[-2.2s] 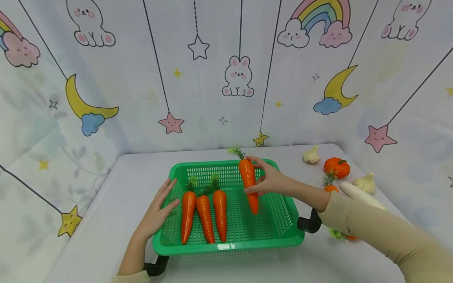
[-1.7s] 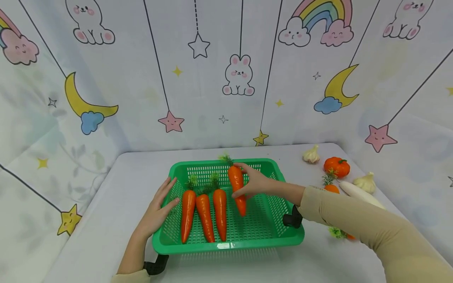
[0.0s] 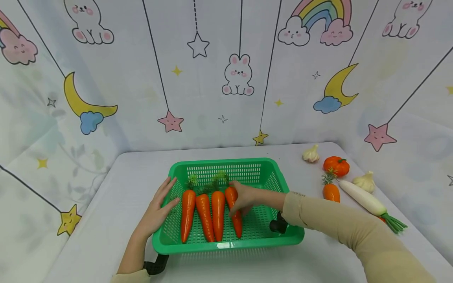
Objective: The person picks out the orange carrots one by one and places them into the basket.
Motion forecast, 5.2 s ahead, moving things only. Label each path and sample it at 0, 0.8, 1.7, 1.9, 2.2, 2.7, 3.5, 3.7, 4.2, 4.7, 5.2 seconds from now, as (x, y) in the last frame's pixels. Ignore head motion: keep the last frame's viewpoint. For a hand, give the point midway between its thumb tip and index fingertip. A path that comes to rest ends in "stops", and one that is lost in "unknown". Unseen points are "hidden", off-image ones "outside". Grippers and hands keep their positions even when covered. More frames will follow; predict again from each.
right hand: (230, 199) (241, 182) (293, 171) (301, 170) (316, 171) (338, 175) (335, 187) (333, 190) (329, 193) (330, 194) (332, 189)

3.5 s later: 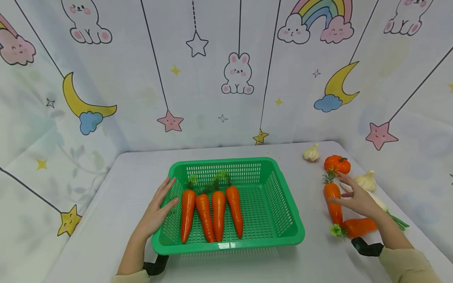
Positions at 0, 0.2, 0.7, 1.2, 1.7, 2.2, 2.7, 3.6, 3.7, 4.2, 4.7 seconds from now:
orange carrot with green top: (333, 202) (333, 202) (333, 202) (333, 202) (335, 198) (329, 191) (311, 185) (273, 190) (271, 192) (269, 192) (253, 195)
right hand: (336, 186) (333, 189) (330, 193) (330, 194) (332, 189) (327, 180) (310, 174) (272, 179) (270, 181) (265, 181) (248, 185)

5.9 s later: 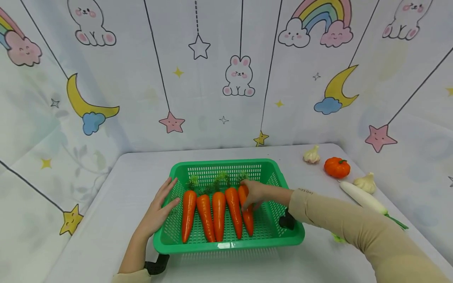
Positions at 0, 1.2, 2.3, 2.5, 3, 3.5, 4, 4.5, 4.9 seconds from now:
orange carrot with green top: (362, 229) (362, 229) (362, 229) (362, 229) (362, 229) (362, 229) (361, 228) (355, 225) (352, 221)
right hand: (242, 197) (268, 181) (341, 195) (348, 200) (358, 213) (360, 221) (358, 227) (353, 226) (346, 212)

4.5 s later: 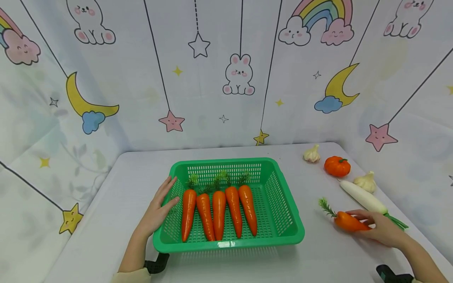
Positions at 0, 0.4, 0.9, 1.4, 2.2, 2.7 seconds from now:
orange carrot with green top: (355, 224) (352, 221) (338, 214) (313, 196) (274, 192) (266, 199)
right hand: (353, 225) (346, 211) (336, 195) (312, 179) (270, 180) (259, 189)

